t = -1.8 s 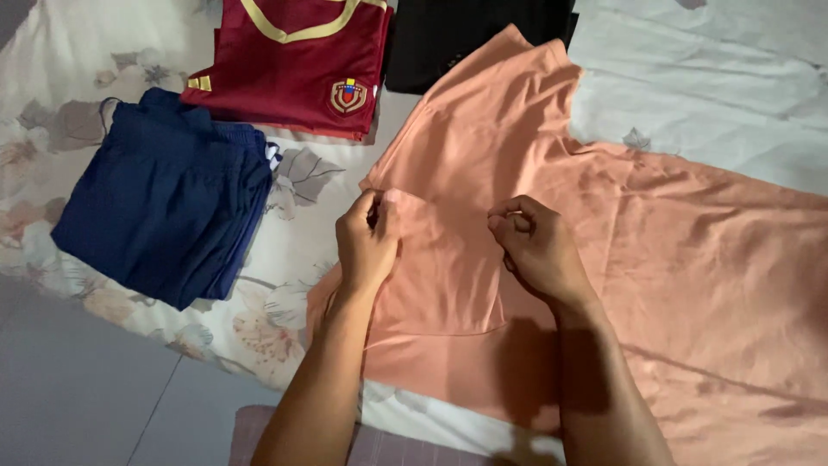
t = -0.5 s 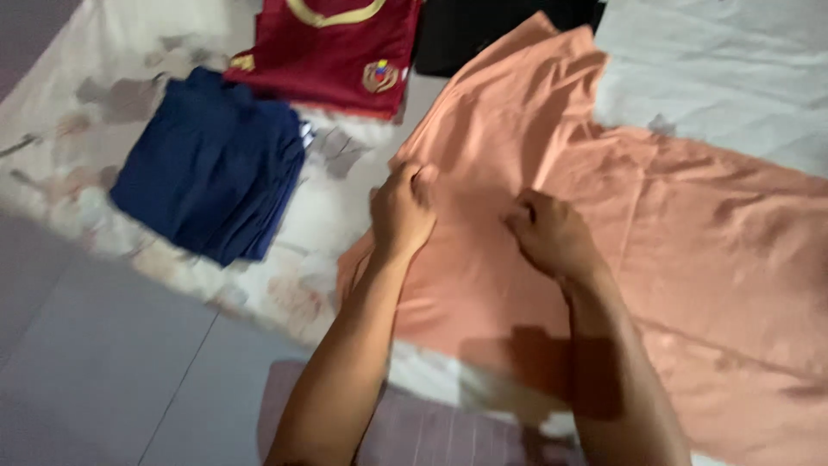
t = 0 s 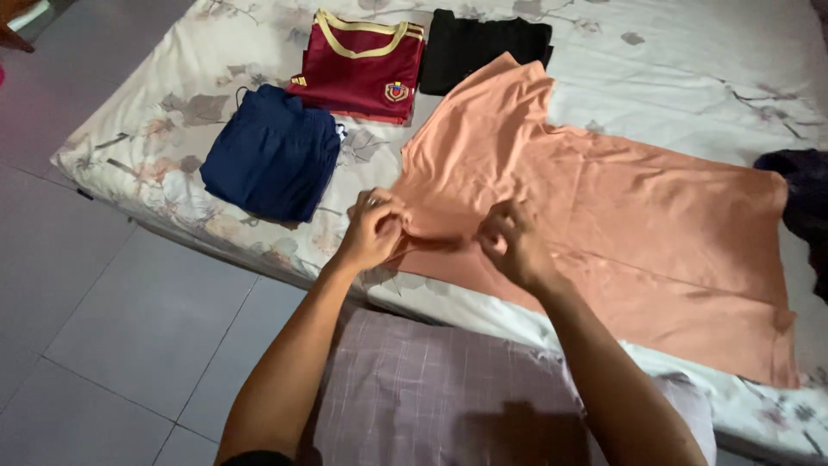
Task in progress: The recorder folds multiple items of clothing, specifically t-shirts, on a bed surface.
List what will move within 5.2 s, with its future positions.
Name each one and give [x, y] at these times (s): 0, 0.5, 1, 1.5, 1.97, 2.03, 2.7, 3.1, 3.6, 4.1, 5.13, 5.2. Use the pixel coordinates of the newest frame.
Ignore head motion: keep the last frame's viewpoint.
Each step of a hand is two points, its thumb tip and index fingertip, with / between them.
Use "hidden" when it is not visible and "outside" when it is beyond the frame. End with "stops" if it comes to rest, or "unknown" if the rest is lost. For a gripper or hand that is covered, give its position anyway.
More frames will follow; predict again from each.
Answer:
peach t-shirt: [582, 227] [574, 236] [574, 239] [589, 247] [584, 251] [584, 260] [574, 259] [565, 257] [556, 254] [558, 253] [562, 287] [564, 289]
left hand: [402, 216]/[402, 213] [367, 257]/[365, 250] [365, 263]/[356, 261] [437, 304]/[461, 270] [369, 278]/[413, 262] [363, 285]/[408, 268] [430, 203]/[436, 193] [466, 111]/[467, 97] [466, 72]/[466, 67] [489, 112]/[496, 97] [411, 226]/[431, 204] [414, 238]/[433, 212]
right hand: [482, 236]/[484, 227] [533, 287]/[533, 270] [699, 330]/[718, 299] [649, 376]/[657, 322] [763, 395]/[741, 346] [772, 406]/[740, 352] [738, 287]/[756, 263] [733, 210]/[734, 191] [729, 199]/[732, 205] [715, 206]/[720, 203] [773, 306]/[778, 294] [774, 313]/[780, 301]

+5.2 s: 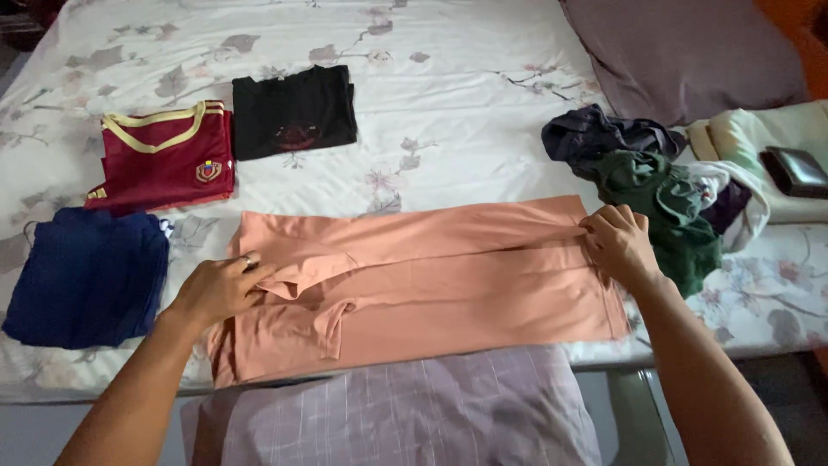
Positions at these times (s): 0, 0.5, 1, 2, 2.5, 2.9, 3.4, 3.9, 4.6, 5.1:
peach t-shirt: [420, 287] [416, 282] [401, 279] [410, 274] [414, 269] [413, 267] [410, 268] [422, 283] [428, 277] [379, 284]
left hand: [265, 296]/[274, 264] [281, 307]/[281, 286] [283, 292]/[277, 289] [248, 227]/[246, 230] [243, 242]/[227, 240] [240, 245]/[218, 231] [289, 254]/[277, 224] [298, 267]/[288, 238] [371, 262]/[370, 239] [421, 241]/[454, 223]
right hand: [586, 238]/[585, 227] [571, 260]/[566, 250] [314, 285]/[303, 264] [330, 222]/[335, 237] [330, 229]/[332, 242] [330, 233]/[333, 233] [430, 258]/[441, 221] [571, 251]/[578, 229] [584, 239]/[588, 243] [461, 234]/[454, 220]

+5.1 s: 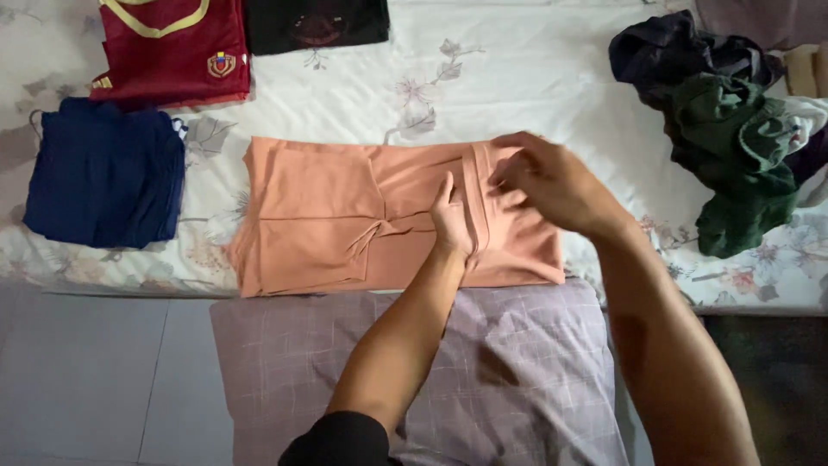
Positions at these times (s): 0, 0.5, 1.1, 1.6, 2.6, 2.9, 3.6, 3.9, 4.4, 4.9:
peach t-shirt: [404, 216] [382, 205] [366, 205] [371, 206] [373, 202] [321, 206] [315, 205] [311, 202] [312, 205] [314, 212]
left hand: [453, 171]/[493, 153] [450, 173]/[448, 148] [376, 185]/[365, 148] [399, 245]/[385, 225] [418, 220]/[403, 183] [354, 168]/[375, 152] [251, 202]/[264, 199] [266, 239]/[242, 219] [297, 194]/[296, 161] [291, 236]/[289, 199]
right hand: [506, 166]/[497, 149] [459, 184]/[457, 146] [389, 199]/[385, 161] [423, 222]/[419, 177] [480, 193]/[489, 177] [374, 188]/[379, 148] [313, 232]/[305, 179] [316, 236]/[306, 182] [307, 213]/[314, 167] [334, 216]/[338, 170]

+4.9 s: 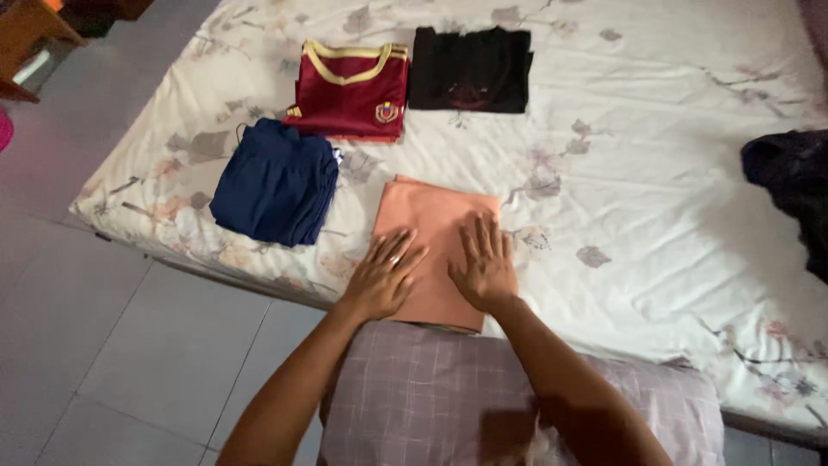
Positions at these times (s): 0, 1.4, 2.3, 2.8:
peach t-shirt: [436, 254] [445, 285] [474, 307] [504, 163]
left hand: [412, 271]/[421, 237] [384, 283]/[374, 259] [424, 276]/[432, 256] [444, 160]/[441, 128]
right hand: [451, 262]/[465, 222] [515, 291]/[540, 261] [530, 309]/[539, 277] [554, 156]/[558, 131]

